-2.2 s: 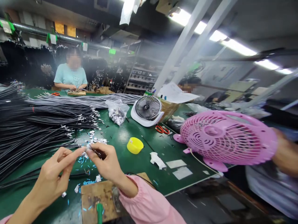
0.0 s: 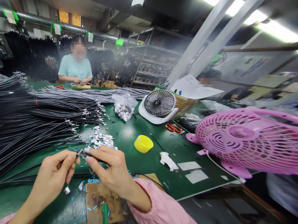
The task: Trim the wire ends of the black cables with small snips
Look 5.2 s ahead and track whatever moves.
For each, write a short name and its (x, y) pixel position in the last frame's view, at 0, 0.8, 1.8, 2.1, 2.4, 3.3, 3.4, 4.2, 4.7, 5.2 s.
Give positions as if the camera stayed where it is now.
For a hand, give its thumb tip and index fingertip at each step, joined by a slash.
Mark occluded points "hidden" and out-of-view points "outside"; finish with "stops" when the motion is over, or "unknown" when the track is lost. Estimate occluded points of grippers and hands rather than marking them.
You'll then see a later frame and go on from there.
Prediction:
small black snips: (100, 162) (90, 189) (99, 164) (101, 153) (99, 160) (100, 158) (100, 162) (99, 163) (99, 161) (101, 158)
black cable: (73, 157) (82, 179) (72, 161) (73, 157) (76, 160) (75, 159) (75, 162) (76, 164) stops
left hand: (82, 152)/(77, 170) (80, 166)/(80, 180) (80, 158)/(80, 166) (82, 155)/(80, 158) (84, 157)/(85, 160) (81, 154)/(83, 165) (82, 155)/(83, 170) (82, 162)/(84, 164) stops
right hand: (86, 157)/(84, 167) (91, 181)/(96, 184) (85, 173)/(91, 177) (88, 155)/(89, 162) (85, 161)/(88, 170) (85, 155)/(85, 161) (86, 157)/(84, 159) (86, 161)/(81, 159) (88, 163)/(85, 165) (88, 163)/(92, 166)

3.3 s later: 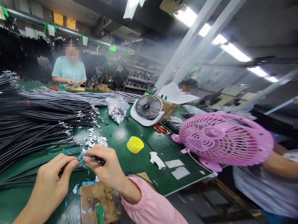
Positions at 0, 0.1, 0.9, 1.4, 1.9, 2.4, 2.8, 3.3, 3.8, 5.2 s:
small black snips: (95, 160) (95, 164) (95, 165) (95, 162) (96, 160) (97, 158) (97, 165) (97, 164) (97, 165) (94, 163)
black cable: (71, 162) (70, 165) (72, 167) (72, 168) (73, 166) (74, 166) (68, 161) (67, 162) (69, 163) (72, 168)
left hand: (77, 156)/(79, 167) (78, 157)/(79, 173) (77, 164)/(79, 166) (78, 163)/(80, 169) (78, 163)/(80, 168) (79, 164)/(80, 173) (73, 160)/(73, 156) (72, 163)/(71, 162) (73, 164)/(74, 160) (82, 168)/(79, 174)
right hand: (80, 157)/(80, 163) (81, 159)/(79, 162) (82, 163)/(77, 161) (83, 165)/(80, 167) (84, 165)/(88, 168) (85, 163)/(89, 171) (81, 165)/(77, 165) (81, 160)/(73, 162) (82, 161)/(76, 163) (78, 164)/(80, 172)

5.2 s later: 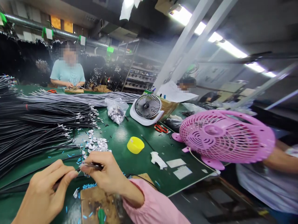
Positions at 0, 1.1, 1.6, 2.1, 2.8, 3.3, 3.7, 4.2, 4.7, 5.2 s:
small black snips: (94, 166) (95, 164) (99, 151) (96, 163) (93, 160) (95, 161) (95, 164) (100, 154) (96, 161) (94, 156)
left hand: (81, 172)/(79, 178) (79, 171)/(73, 179) (79, 168)/(78, 173) (81, 167)/(74, 176) (77, 169)/(76, 175) (77, 168)/(74, 177) (79, 168)/(75, 178) (78, 166)/(78, 172) (80, 168)/(77, 175) (76, 165)/(78, 174)
right hand: (78, 167)/(80, 175) (80, 168)/(76, 171) (81, 154)/(90, 167) (83, 164)/(88, 171) (83, 164)/(83, 168) (84, 165)/(85, 170) (85, 169)/(86, 170) (88, 161)/(92, 167) (87, 165)/(91, 168) (84, 165)/(91, 169)

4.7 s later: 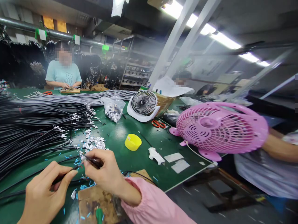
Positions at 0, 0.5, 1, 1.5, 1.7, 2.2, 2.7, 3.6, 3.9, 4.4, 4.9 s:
small black snips: (92, 162) (90, 156) (93, 161) (94, 160) (95, 161) (93, 163) (93, 161) (89, 163) (90, 163) (94, 163) (94, 168)
black cable: (69, 172) (69, 172) (69, 171) (69, 171) (69, 171) (69, 172) (67, 176) (68, 173) (67, 174) (63, 170) (63, 172)
left hand: (76, 169)/(73, 177) (70, 167)/(74, 176) (71, 167)/(74, 175) (69, 167)/(74, 176) (70, 168)/(74, 177) (72, 169)/(73, 178) (70, 166)/(67, 188) (71, 168)/(80, 163) (71, 171)/(75, 173) (69, 169)/(68, 169) (71, 170)/(69, 171)
right hand: (83, 166)/(87, 169) (80, 166)/(86, 170) (82, 166)/(89, 174) (82, 164)/(89, 173) (83, 165)/(91, 173) (82, 168)/(87, 175) (77, 166)/(81, 173) (78, 166)/(84, 175) (76, 168)/(79, 175) (75, 168)/(73, 164) (73, 172)/(77, 184)

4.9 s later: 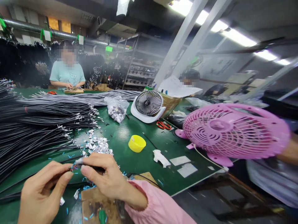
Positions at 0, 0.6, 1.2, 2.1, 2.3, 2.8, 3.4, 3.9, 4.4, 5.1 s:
small black snips: (97, 169) (98, 168) (96, 169) (100, 161) (102, 155) (90, 184) (107, 156) (96, 157) (100, 164) (95, 182)
black cable: (67, 171) (68, 170) (65, 171) (71, 181) (74, 178) (71, 175) (70, 178) (72, 179) (71, 174) (71, 172)
left hand: (74, 170)/(73, 171) (74, 170)/(71, 166) (74, 164)/(62, 191) (80, 176)/(76, 192) (80, 177)/(70, 191) (77, 175)/(70, 190) (78, 177)/(67, 190) (80, 174)/(78, 184) (77, 173)/(72, 181) (78, 171)/(74, 181)
right hand: (76, 171)/(80, 184) (77, 168)/(81, 183) (77, 170)/(79, 180) (79, 173)/(86, 182) (84, 160)/(90, 171) (77, 178)/(74, 176) (96, 152)/(96, 163) (78, 169)/(86, 177) (84, 161)/(87, 168) (80, 178)/(80, 179)

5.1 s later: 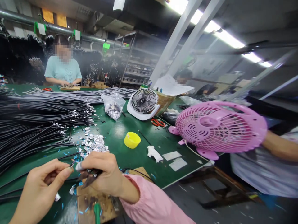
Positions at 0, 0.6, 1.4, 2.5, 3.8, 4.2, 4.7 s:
small black snips: (91, 177) (92, 161) (89, 167) (91, 166) (95, 168) (90, 170) (89, 144)
black cable: (67, 169) (68, 172) (68, 170) (69, 172) (67, 171) (66, 169) (66, 160)
left hand: (73, 168)/(70, 177) (78, 169)/(73, 177) (79, 169)/(74, 180) (78, 169)/(76, 178) (76, 168)/(74, 174) (70, 165)/(76, 165) (73, 159)/(78, 158)
right hand: (76, 175)/(75, 175) (80, 164)/(91, 174) (77, 169)/(79, 174) (83, 168)/(83, 172) (80, 167)/(78, 150) (77, 173)/(70, 159) (78, 143)/(73, 142)

